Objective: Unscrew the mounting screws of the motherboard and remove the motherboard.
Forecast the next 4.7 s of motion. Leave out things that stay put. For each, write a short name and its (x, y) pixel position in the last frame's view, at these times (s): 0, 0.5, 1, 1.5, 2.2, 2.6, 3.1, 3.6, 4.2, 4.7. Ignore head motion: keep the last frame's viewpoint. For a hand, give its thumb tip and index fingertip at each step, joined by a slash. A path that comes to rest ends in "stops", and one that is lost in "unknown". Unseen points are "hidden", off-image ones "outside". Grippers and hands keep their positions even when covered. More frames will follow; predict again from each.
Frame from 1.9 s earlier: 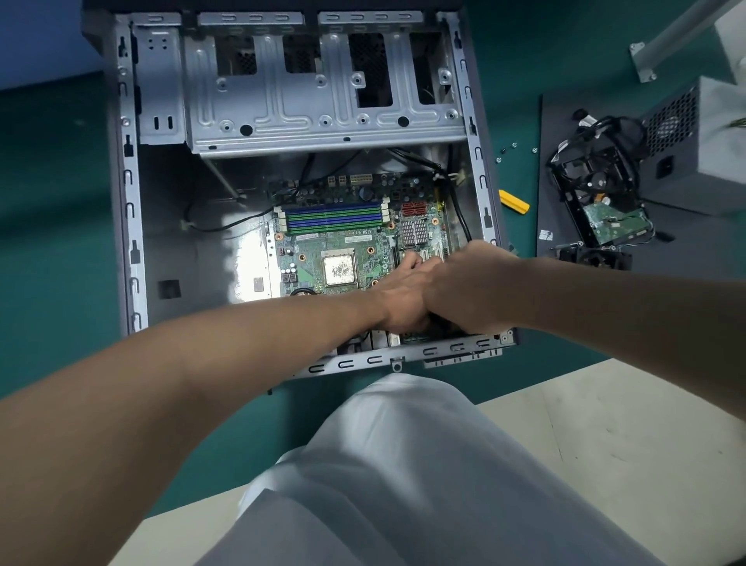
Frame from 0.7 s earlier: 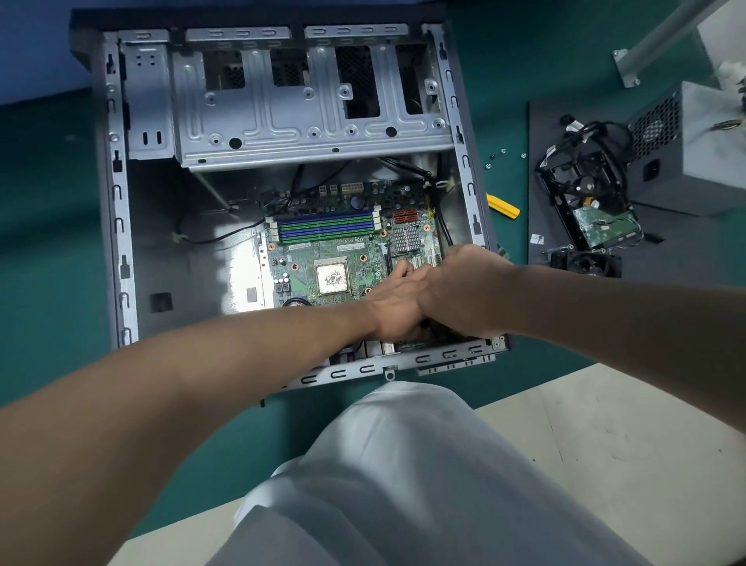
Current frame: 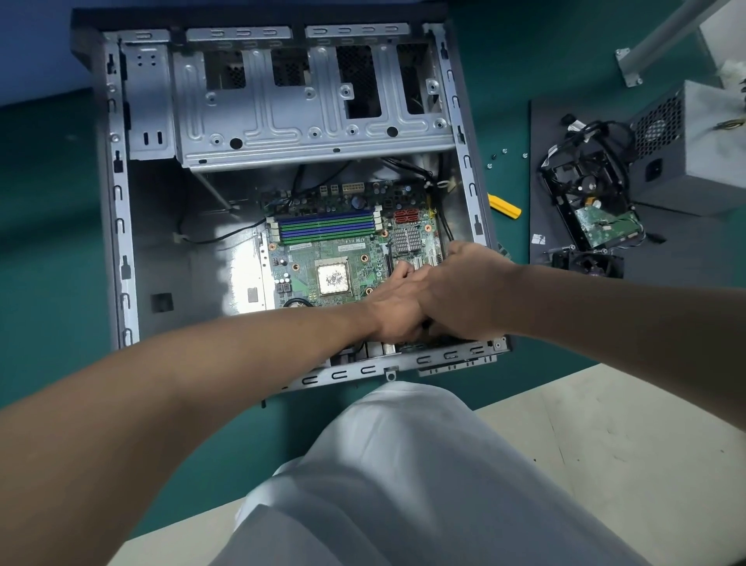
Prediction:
slim silver screwdriver: hidden hidden hidden hidden hidden (439, 281) (519, 164) (520, 158) (504, 214) (473, 218)
left hand: (429, 323)/(434, 323) (425, 321)/(429, 321) (422, 318)/(427, 320) (426, 320)/(430, 323) (424, 314)/(430, 317) (428, 321)/(423, 322) (438, 271)/(437, 267) (485, 169)/(489, 164) (495, 179)/(481, 135) (484, 194)/(472, 140)
right hand: (429, 311)/(443, 305) (430, 307)/(446, 307) (435, 305)/(452, 307) (433, 306)/(448, 305) (427, 307)/(453, 307) (427, 279)/(433, 288) (534, 128)/(529, 133) (483, 162)/(483, 166) (502, 214)/(507, 224) (482, 247)/(466, 242)

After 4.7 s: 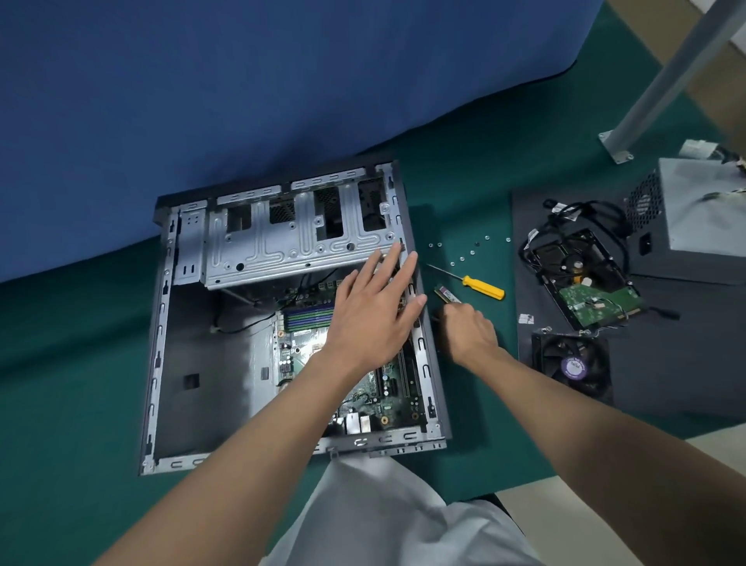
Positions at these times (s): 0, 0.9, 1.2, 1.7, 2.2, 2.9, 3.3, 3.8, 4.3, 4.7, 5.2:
slim silver screwdriver: (452, 302) (305, 487) (284, 540) (300, 521) (304, 493) (302, 491) (303, 489) (301, 488) (300, 479) (297, 486) (301, 486)
left hand: (419, 293)/(410, 249) (250, 478)/(256, 438) (216, 508)/(225, 495) (291, 478)/(305, 482) (299, 458)/(304, 450) (302, 453)/(306, 449) (303, 451)/(308, 448) (304, 450)/(307, 450) (307, 459)/(308, 455) (309, 460)/(309, 455) (316, 459)/(312, 457)
right hand: (462, 330)/(449, 325) (323, 454)/(312, 488) (299, 560)/outside (294, 525)/(285, 521) (301, 492)/(284, 488) (300, 490)/(285, 491) (300, 491)/(286, 488) (299, 486)/(281, 499) (302, 483)/(289, 498) (293, 513)/(285, 520) (290, 523)/(283, 531)

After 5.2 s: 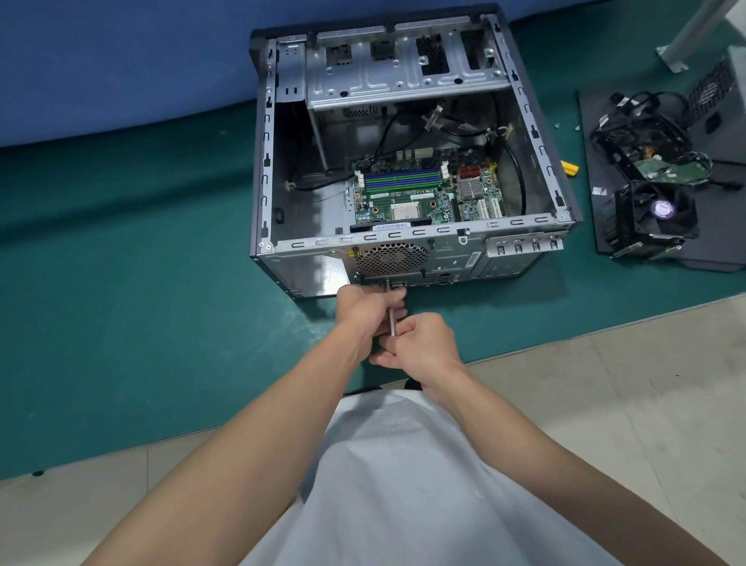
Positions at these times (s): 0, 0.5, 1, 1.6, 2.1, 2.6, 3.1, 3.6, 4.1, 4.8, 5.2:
slim silver screwdriver: (392, 316) (390, 317) (392, 314) (390, 318) (395, 315) (393, 316) (397, 319) (468, 252) (377, 198) (397, 186) (408, 180)
short black port cable with white label: hidden hidden hidden hidden hidden hidden hidden hidden hidden (372, 241) (408, 209)
left hand: (404, 296)/(397, 298) (408, 298)/(399, 304) (401, 299)/(392, 301) (395, 296)/(399, 302) (405, 298)/(397, 304) (393, 297)/(395, 302) (391, 296)/(396, 303) (361, 206)/(358, 237) (348, 201)/(336, 227) (340, 198)/(331, 224) (348, 208)/(347, 222)
right hand: (382, 348)/(380, 348) (388, 344)/(383, 348) (392, 341)/(390, 340) (389, 338)/(382, 340) (391, 339)/(385, 336) (392, 328)/(385, 331) (393, 319)/(389, 311) (464, 277)/(452, 255) (360, 223)/(351, 222) (373, 246)/(372, 255) (387, 196)/(387, 201)

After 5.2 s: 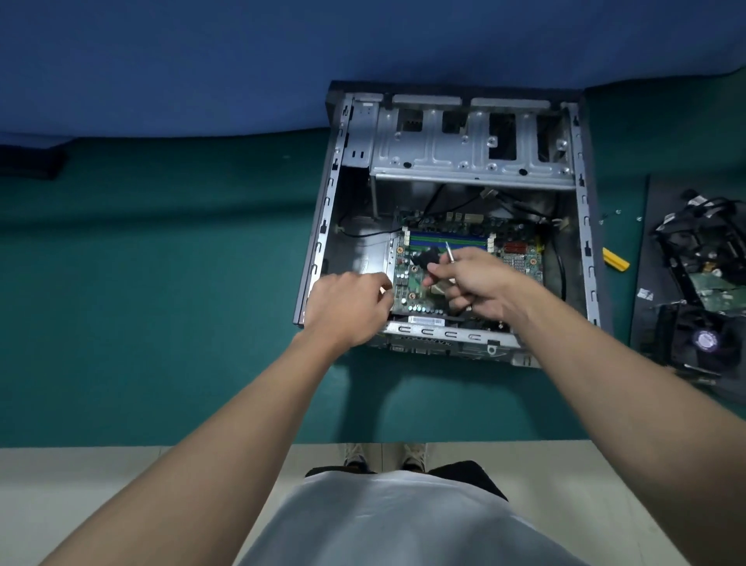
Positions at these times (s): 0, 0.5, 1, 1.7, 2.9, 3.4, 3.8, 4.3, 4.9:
slim silver screwdriver: (452, 261) (466, 260) (458, 262) (463, 263) (472, 264) (473, 262) (472, 263) (492, 265) (693, 216)
short black port cable with white label: (446, 285) (448, 278) (448, 288) (448, 289) (442, 292) (444, 290) (443, 290) (453, 307) (451, 306)
left hand: (390, 283)/(385, 289) (416, 254)/(425, 248) (418, 254)/(423, 255) (422, 255)/(414, 260) (447, 243)/(420, 252) (442, 246)/(424, 252) (445, 245)/(419, 255) (489, 215)/(475, 226) (643, 216)/(616, 216)
right hand: (429, 272)/(428, 275) (435, 266)/(429, 271) (434, 267)/(434, 274) (437, 271)/(438, 278) (441, 269)/(443, 278) (445, 267)/(445, 275) (443, 265)/(440, 273) (473, 272)/(471, 275) (622, 218)/(625, 221)

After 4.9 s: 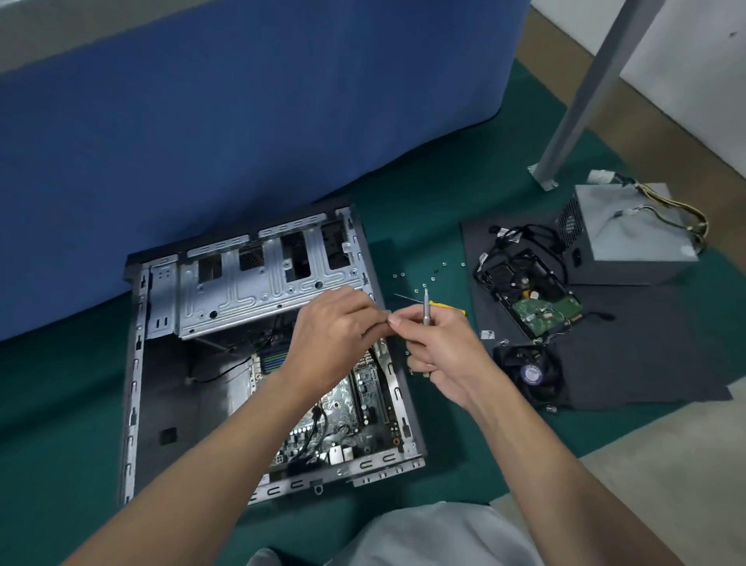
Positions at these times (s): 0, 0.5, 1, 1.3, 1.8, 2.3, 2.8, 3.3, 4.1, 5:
slim silver screwdriver: (427, 313) (435, 357) (439, 321) (432, 325) (435, 336) stops
green motherboard: (330, 401) (330, 401) (330, 401) (330, 401) (330, 401) (331, 394) (325, 377) (331, 372) (331, 373) (327, 379)
short black port cable with white label: (318, 422) (318, 422) (318, 422) (318, 422) (318, 422) (318, 422) (318, 422) (297, 395) (297, 403) (430, 285)
left hand: (396, 320)/(383, 319) (385, 313)/(376, 270) (384, 311)/(376, 268) (347, 311)/(339, 273) (256, 386)/(254, 362) (243, 375)/(251, 351) (242, 362)/(239, 355) (265, 437)/(259, 434) (272, 436)/(261, 440) (280, 430)/(275, 414)
right hand: (387, 322)/(389, 324) (434, 367)/(434, 375) (451, 334)/(443, 322) (447, 332)/(446, 319) (323, 369)/(309, 355) (343, 349)/(335, 336) (336, 335)/(335, 337) (265, 440)/(274, 433) (285, 432)/(276, 444) (420, 256)/(410, 252)

